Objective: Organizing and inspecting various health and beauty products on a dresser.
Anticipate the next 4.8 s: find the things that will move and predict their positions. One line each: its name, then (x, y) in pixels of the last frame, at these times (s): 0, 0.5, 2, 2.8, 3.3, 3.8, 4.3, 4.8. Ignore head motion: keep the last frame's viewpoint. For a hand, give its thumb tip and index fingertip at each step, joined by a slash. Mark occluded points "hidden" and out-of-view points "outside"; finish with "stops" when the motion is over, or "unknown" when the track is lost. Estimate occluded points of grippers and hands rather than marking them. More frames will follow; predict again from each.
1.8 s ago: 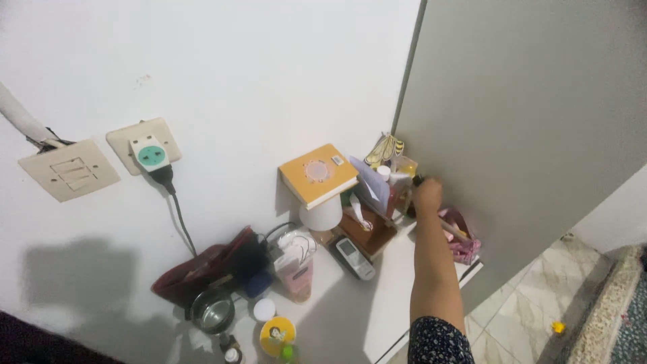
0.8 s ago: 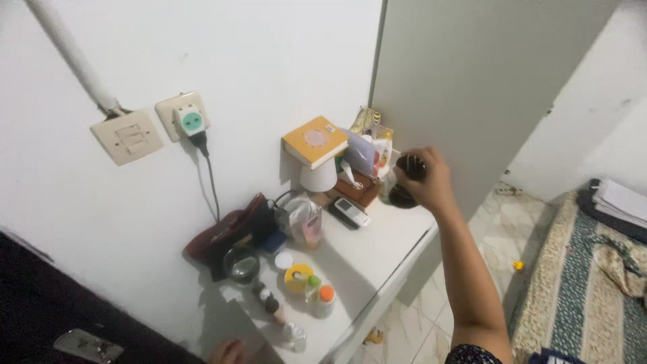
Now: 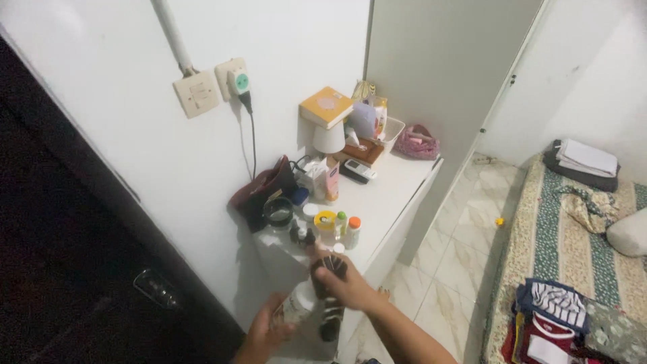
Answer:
white bottle with green label: (295, 306) (300, 339) (290, 314) (293, 320) (302, 330) (309, 330) (296, 329) (300, 331)
dark striped cloth: (330, 293) (310, 284) (310, 284) (309, 304) (294, 306) (296, 308) (299, 309) (308, 318)
left hand: (292, 324)/(297, 299) (282, 357)/(292, 329) (279, 336)/(280, 313) (278, 334)/(292, 332) (274, 337)/(299, 319) (284, 332)/(316, 326) (309, 348)/(292, 312) (288, 343)/(287, 317)
right hand: (316, 270)/(315, 277) (307, 295)/(305, 278) (314, 307)/(309, 312) (291, 360)/(313, 306) (292, 348)/(297, 317) (298, 348)/(309, 301) (300, 346)/(308, 322) (298, 363)/(301, 324)

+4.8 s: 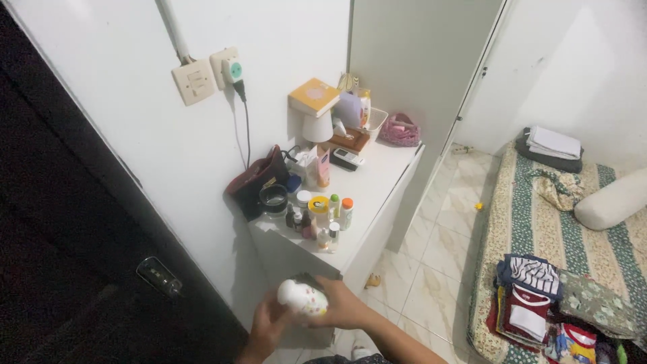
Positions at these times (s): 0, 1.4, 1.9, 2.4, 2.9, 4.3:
white bottle with green label: (303, 299) (301, 304) (298, 302) (297, 309) (314, 316) (390, 230)
dark striped cloth: (311, 284) (317, 282) (324, 304) (298, 286) (315, 302) (412, 232)
left hand: (292, 313)/(290, 291) (302, 323)/(287, 295) (304, 320)/(287, 288) (316, 323)/(303, 294) (311, 341)/(312, 312) (293, 268)/(285, 257)
right hand: (305, 323)/(305, 291) (313, 322)/(318, 290) (316, 318)/(319, 309) (312, 315)/(298, 295) (309, 310)/(319, 298) (393, 231)/(399, 217)

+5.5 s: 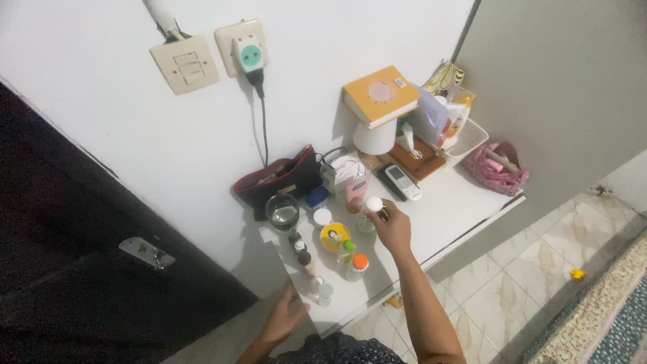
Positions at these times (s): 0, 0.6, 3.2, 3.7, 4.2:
dark striped cloth: (383, 214) (380, 213) (436, 188) (475, 195) (475, 221)
right hand: (368, 215)/(378, 202) (366, 215)/(374, 202) (426, 198)/(431, 181) (461, 202)/(475, 188) (459, 227)/(480, 219)

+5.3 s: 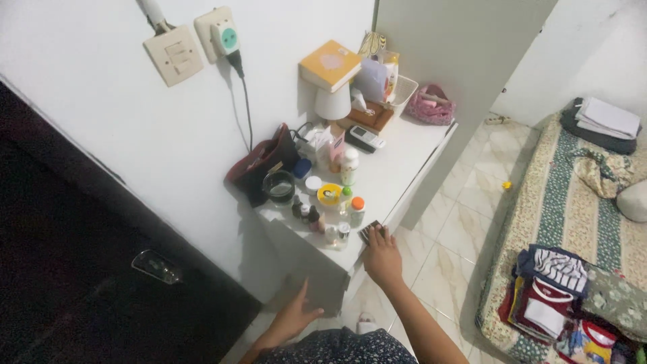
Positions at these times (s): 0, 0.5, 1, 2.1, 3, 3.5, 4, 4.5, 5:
dark striped cloth: (371, 233) (353, 257) (339, 273) (310, 314) (316, 317) stops
left hand: (321, 313)/(304, 279) (310, 330)/(301, 295) (308, 335)/(305, 301) (302, 312)/(304, 303) (302, 309)/(303, 300) (299, 311)/(304, 309) (298, 316)/(300, 310) (298, 317)/(302, 313) (300, 315)/(304, 308)
right hand: (370, 248)/(373, 227) (352, 276)/(353, 252) (342, 291)/(337, 271) (308, 318)/(324, 316) (320, 320)/(325, 314) (319, 321)/(325, 315) (316, 325)/(326, 321) (318, 327)/(326, 322) (313, 329)/(326, 325)

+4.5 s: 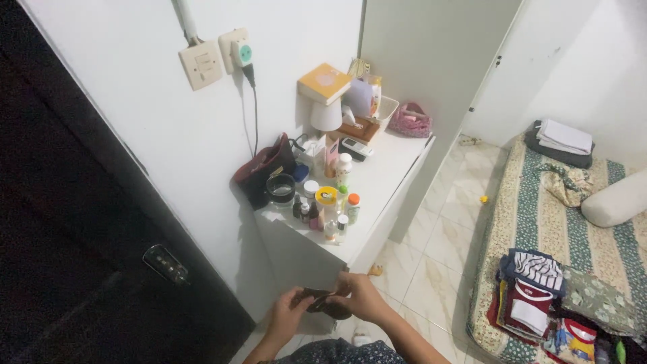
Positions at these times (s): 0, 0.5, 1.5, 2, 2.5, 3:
dark striped cloth: (325, 302) (327, 300) (399, 261) (411, 245) (400, 210) (408, 207)
left hand: (309, 300)/(313, 297) (311, 298)/(314, 292) (306, 229)/(302, 213) (296, 212)/(292, 199) (300, 173)/(300, 166) (316, 147)/(306, 143)
right hand: (331, 301)/(338, 297) (327, 302)/(339, 297) (403, 254)/(407, 255) (416, 240)/(424, 241) (407, 216)/(406, 202) (415, 210)/(412, 198)

